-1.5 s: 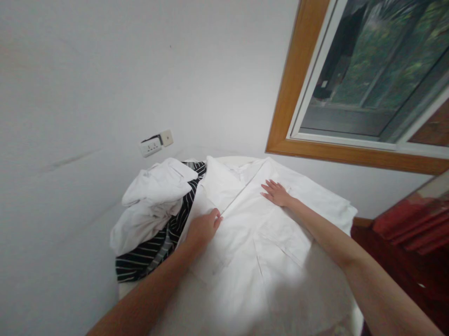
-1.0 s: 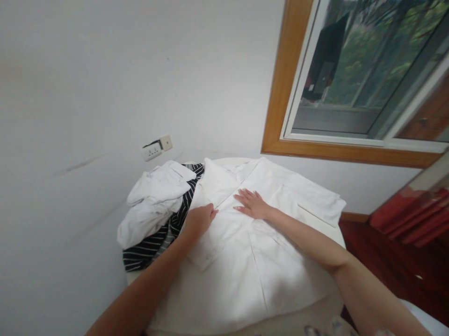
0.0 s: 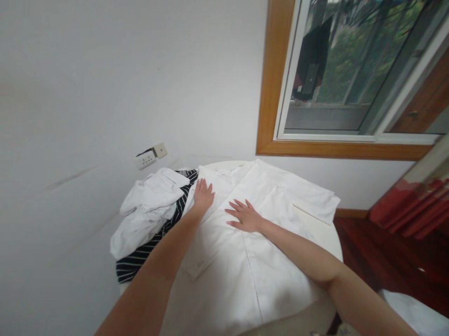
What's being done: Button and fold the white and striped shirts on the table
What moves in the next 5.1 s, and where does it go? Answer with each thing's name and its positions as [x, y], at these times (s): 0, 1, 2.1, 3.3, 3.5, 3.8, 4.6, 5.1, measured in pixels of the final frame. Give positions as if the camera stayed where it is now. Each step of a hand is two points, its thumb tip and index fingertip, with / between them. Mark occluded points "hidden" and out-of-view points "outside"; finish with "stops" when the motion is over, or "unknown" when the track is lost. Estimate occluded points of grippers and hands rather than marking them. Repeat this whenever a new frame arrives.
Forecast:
left hand: [213, 193]/[211, 185] [225, 206]/[226, 198] [232, 214]/[235, 204] [222, 241]/[230, 235] [231, 236]/[237, 224] [230, 237]/[237, 228] [213, 172]/[212, 170] [203, 168]/[199, 168]
right hand: [228, 224]/[226, 211] [251, 200]/[252, 192] [256, 197]/[258, 190] [258, 205]/[254, 198] [251, 229]/[245, 217] [255, 250]/[244, 236] [260, 177]/[257, 178] [257, 163]/[259, 166]

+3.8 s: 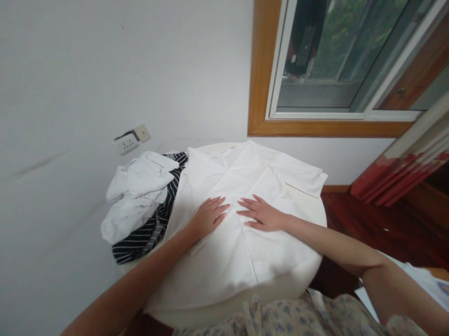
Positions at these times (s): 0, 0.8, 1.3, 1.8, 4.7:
white collared shirt: [233, 222] [232, 224] [230, 216] [227, 212] [232, 232]
left hand: [224, 215]/[230, 207] [203, 154]/[201, 152] [192, 151]/[188, 152] [193, 145]/[193, 144] [192, 175]/[183, 165]
right hand: [248, 225]/[238, 213] [252, 157]/[249, 159] [249, 145]/[250, 148] [247, 142]/[247, 144] [250, 199]/[243, 195]

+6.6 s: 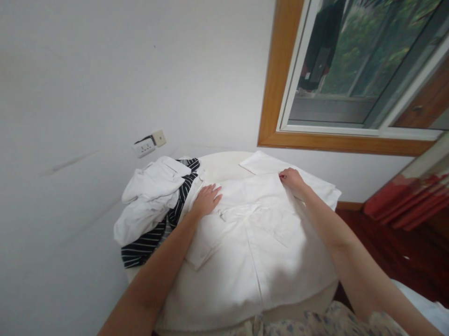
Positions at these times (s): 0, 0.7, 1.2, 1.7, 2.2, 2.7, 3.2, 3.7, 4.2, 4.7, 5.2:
left hand: [222, 197]/[222, 189] [220, 196]/[220, 188] [217, 193]/[221, 185] [227, 204]/[228, 193] [233, 194]/[232, 186] [221, 190]/[218, 183] [219, 190]/[216, 183] [219, 190]/[216, 183] [219, 190]/[216, 183] [219, 190]/[216, 184] [209, 180]/[208, 180]
right hand: [282, 178]/[279, 178] [273, 171]/[276, 175] [259, 181]/[257, 175] [249, 200]/[249, 190] [238, 192]/[237, 184] [257, 183]/[260, 178] unknown

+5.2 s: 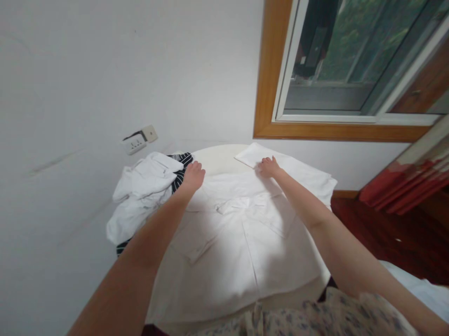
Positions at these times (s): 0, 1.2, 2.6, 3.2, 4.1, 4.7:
white collared shirt: [237, 238] [240, 182] [243, 204] [244, 209] [242, 197] [241, 210]
left hand: [203, 175]/[203, 175] [203, 144]/[192, 135] [189, 231]/[202, 229] [188, 240]/[207, 232] [188, 145]/[185, 142] [229, 188]/[228, 179]
right hand: [261, 173]/[259, 168] [292, 134]/[290, 132] [302, 216]/[288, 204] [307, 224]/[293, 217] [291, 142]/[289, 137] [250, 188]/[250, 178]

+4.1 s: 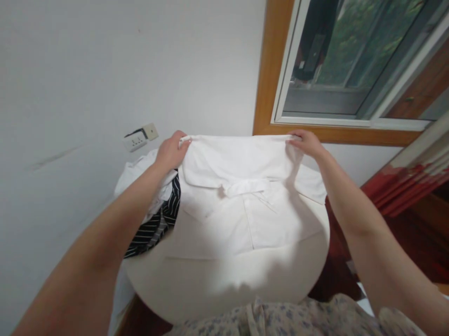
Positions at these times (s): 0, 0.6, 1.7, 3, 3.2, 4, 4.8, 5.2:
white collared shirt: [240, 194] [239, 208] [244, 202] [238, 172] [236, 176] [241, 186] [246, 184] [240, 181]
left hand: [189, 143]/[186, 140] [227, 186]/[226, 178] [190, 233]/[202, 227] [224, 166]/[224, 161] [229, 176]/[228, 169] [230, 191]/[230, 182] [238, 206]/[240, 191] [257, 195]/[264, 186]
right hand: [288, 142]/[286, 138] [248, 187]/[248, 177] [302, 223]/[287, 214] [253, 164]/[253, 159] [240, 177]/[241, 170] [248, 191]/[248, 183] [291, 180]/[289, 172] [286, 176]/[283, 169]

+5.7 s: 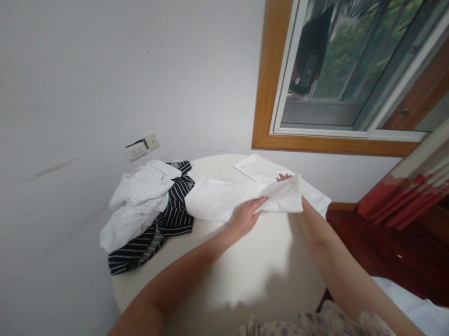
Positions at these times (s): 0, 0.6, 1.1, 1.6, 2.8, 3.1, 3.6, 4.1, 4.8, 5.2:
white collared shirt: [242, 196] [245, 200] [253, 216] [269, 224] [273, 180] [273, 181] [274, 175] stops
crumpled white shirt: [138, 201] [138, 201] [138, 201] [138, 201] [138, 201] [138, 201] [138, 201] [138, 201] [147, 183] [232, 194]
left hand: [258, 212]/[267, 197] [261, 220]/[270, 205] [263, 227]/[267, 212] [224, 197]/[218, 194] [247, 175]/[242, 165] [259, 184]/[250, 175] [260, 201]/[260, 186] [176, 190]/[165, 174] [138, 171]/[139, 158] [206, 158]/[205, 150]
right hand: [276, 183]/[278, 174] [297, 192]/[288, 197] [297, 215]/[292, 204] [325, 229]/[319, 218] [304, 186]/[314, 176] [314, 186]/[319, 176] [276, 194]/[275, 185] [278, 190]/[275, 184] [279, 189]/[276, 182] [277, 178]/[270, 175]

